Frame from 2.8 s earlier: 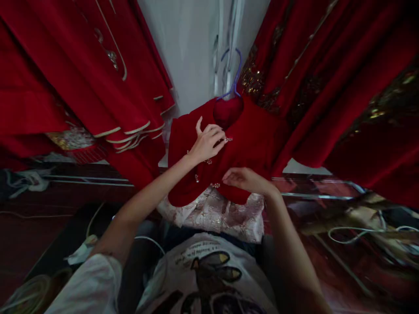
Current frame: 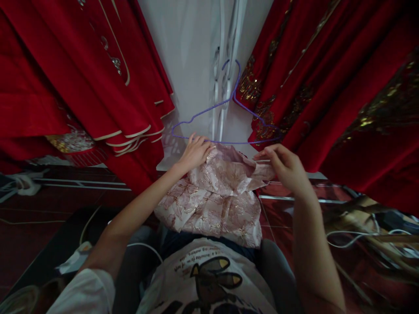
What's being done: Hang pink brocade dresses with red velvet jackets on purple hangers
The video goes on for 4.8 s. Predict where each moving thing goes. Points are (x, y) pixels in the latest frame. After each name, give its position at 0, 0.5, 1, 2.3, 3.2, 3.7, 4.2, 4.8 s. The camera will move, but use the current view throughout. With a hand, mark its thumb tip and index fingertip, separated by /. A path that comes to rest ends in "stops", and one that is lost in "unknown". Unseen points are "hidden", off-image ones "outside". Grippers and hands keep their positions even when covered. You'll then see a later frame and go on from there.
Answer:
left hand: (212, 149)/(212, 149) (203, 145)/(203, 147) (201, 145)/(200, 147) (212, 146)/(212, 152) (167, 126)/(170, 131) (176, 128)/(183, 133) unknown
right hand: (267, 150)/(261, 155) (237, 184)/(225, 161) (270, 161)/(268, 159) (281, 133)/(278, 124) (272, 128)/(273, 131) (271, 128)/(271, 136) stops

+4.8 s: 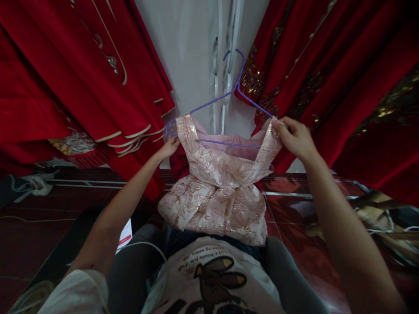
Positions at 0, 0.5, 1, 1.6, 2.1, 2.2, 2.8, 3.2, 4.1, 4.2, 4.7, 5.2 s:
red velvet jacket: (179, 164) (174, 157) (182, 161) (190, 158) (178, 155) (178, 156) (194, 149) (206, 131) (214, 150) (215, 150) (218, 152) (219, 152)
pink brocade dress: (220, 186) (222, 187) (222, 188) (215, 217) stops
purple hanger: (235, 97) (233, 97) (234, 96) (231, 96) (231, 95) (229, 95) (231, 95) (232, 95) (232, 89) stops
right hand: (275, 124)/(274, 131) (278, 122)/(277, 128) (280, 124)/(281, 123) (257, 128)/(253, 129) (230, 130)/(226, 136) (229, 127)/(226, 134) (277, 115)/(273, 108) unknown

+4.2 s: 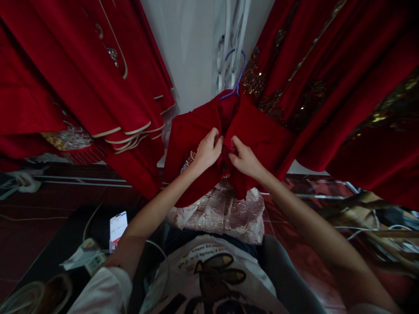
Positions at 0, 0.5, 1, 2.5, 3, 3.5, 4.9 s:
left hand: (221, 138)/(222, 141) (213, 139)/(209, 142) (218, 148)/(215, 146) (225, 151)/(225, 148) (218, 162)/(218, 162) (224, 168)/(226, 173) (200, 155)/(196, 147)
right hand: (230, 155)/(227, 147) (231, 160)/(233, 143) (230, 149)/(227, 144) (225, 149)/(230, 142) (235, 165)/(239, 157) (225, 175)/(226, 170) (230, 188)/(229, 174)

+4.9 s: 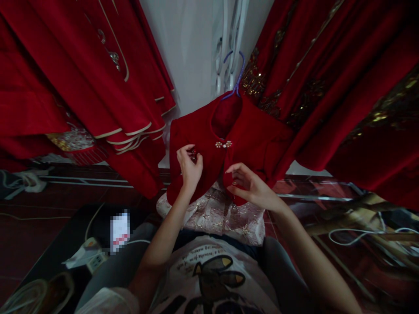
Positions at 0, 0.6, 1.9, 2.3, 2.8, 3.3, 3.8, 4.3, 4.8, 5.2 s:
left hand: (199, 155)/(196, 147) (194, 153)/(190, 154) (191, 169)/(189, 169) (197, 183)/(196, 181) (199, 187)/(197, 182) (201, 184)/(200, 181) (196, 182)/(197, 177) (199, 185)/(201, 181) (203, 184)/(202, 183) (196, 162)/(198, 153)
right hand: (228, 188)/(227, 174) (202, 162)/(205, 157) (217, 168)/(215, 166) (217, 184)/(219, 178) (205, 189)/(204, 182) (204, 180)/(201, 178) (208, 178)/(207, 178) (212, 182)/(210, 180) (206, 183)/(209, 182) (211, 189)/(214, 186)

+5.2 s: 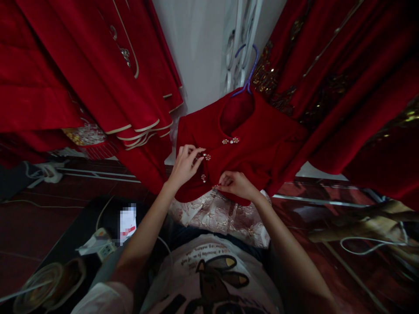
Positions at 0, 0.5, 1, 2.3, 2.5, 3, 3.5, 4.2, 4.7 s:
red velvet jacket: (232, 150) (233, 151) (233, 153) (240, 152) (237, 152) (246, 118) (246, 114) (193, 155) (193, 155)
pink brocade dress: (220, 215) (220, 215) (220, 215) (220, 215) (220, 215) (220, 215) (220, 215) (226, 187) (225, 187)
left hand: (203, 160)/(205, 151) (206, 157)/(208, 157) (218, 144)/(219, 140) (233, 137)/(233, 132) (227, 135)/(226, 128) (199, 131)/(195, 138) (197, 132)/(189, 122) (202, 122)/(196, 120) (186, 127)/(182, 138)
right hand: (217, 188)/(221, 185) (220, 189)/(223, 185) (230, 199)/(228, 196) (236, 131)/(235, 120) (226, 136)/(243, 124) (251, 141)/(283, 130) (290, 117)/(308, 119) (299, 126)/(293, 123) (311, 146)/(306, 146)

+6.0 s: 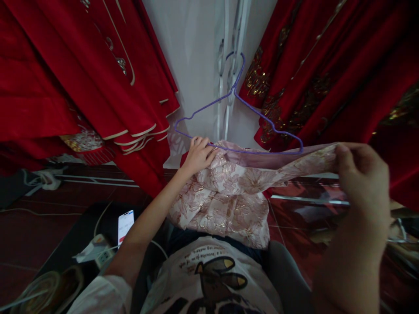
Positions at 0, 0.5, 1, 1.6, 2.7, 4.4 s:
purple hanger: (234, 99) (233, 98) (235, 97) (240, 98) stops
left hand: (217, 152)/(213, 153) (220, 154)/(215, 155) (210, 146)/(209, 149) (171, 137)/(174, 137) (186, 114)/(187, 118) (184, 162)/(180, 160)
right hand: (337, 150)/(332, 146) (306, 119)/(303, 117) (277, 119)/(275, 121) (285, 119)/(282, 120) (286, 119)/(283, 120) (281, 120)/(279, 123)

